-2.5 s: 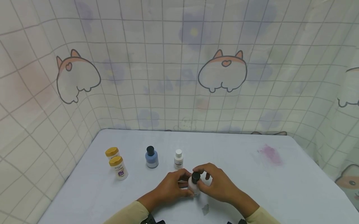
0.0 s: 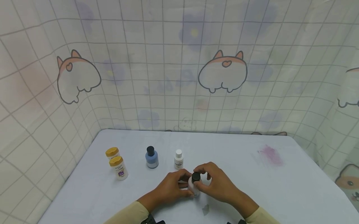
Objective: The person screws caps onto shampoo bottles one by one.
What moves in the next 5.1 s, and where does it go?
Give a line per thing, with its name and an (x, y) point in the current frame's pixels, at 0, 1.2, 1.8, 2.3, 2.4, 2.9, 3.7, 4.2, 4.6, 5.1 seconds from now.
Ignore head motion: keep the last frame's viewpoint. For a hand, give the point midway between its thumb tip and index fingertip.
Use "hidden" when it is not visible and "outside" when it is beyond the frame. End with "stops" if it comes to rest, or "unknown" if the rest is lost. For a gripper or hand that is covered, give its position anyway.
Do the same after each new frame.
right hand: (194, 175) (194, 174) (194, 175) (194, 175) (194, 175) (194, 175) (194, 175) (194, 176) (194, 175) (204, 173)

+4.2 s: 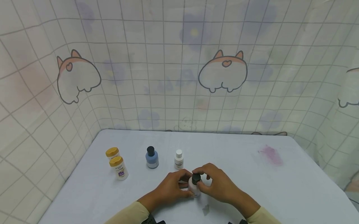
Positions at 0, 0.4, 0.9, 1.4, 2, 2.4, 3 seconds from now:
pink shampoo bottle: (194, 186) (194, 186) (197, 181) (200, 177) (204, 171) (206, 167) (208, 163)
black bottle cap: (196, 178) (196, 178) (198, 175) (202, 169) (205, 164) (208, 161) (209, 157)
left hand: (193, 183) (193, 183) (196, 179) (199, 174) (202, 169) (204, 165) (206, 162)
right hand: (194, 176) (194, 175) (205, 173) (212, 173) (216, 173) stops

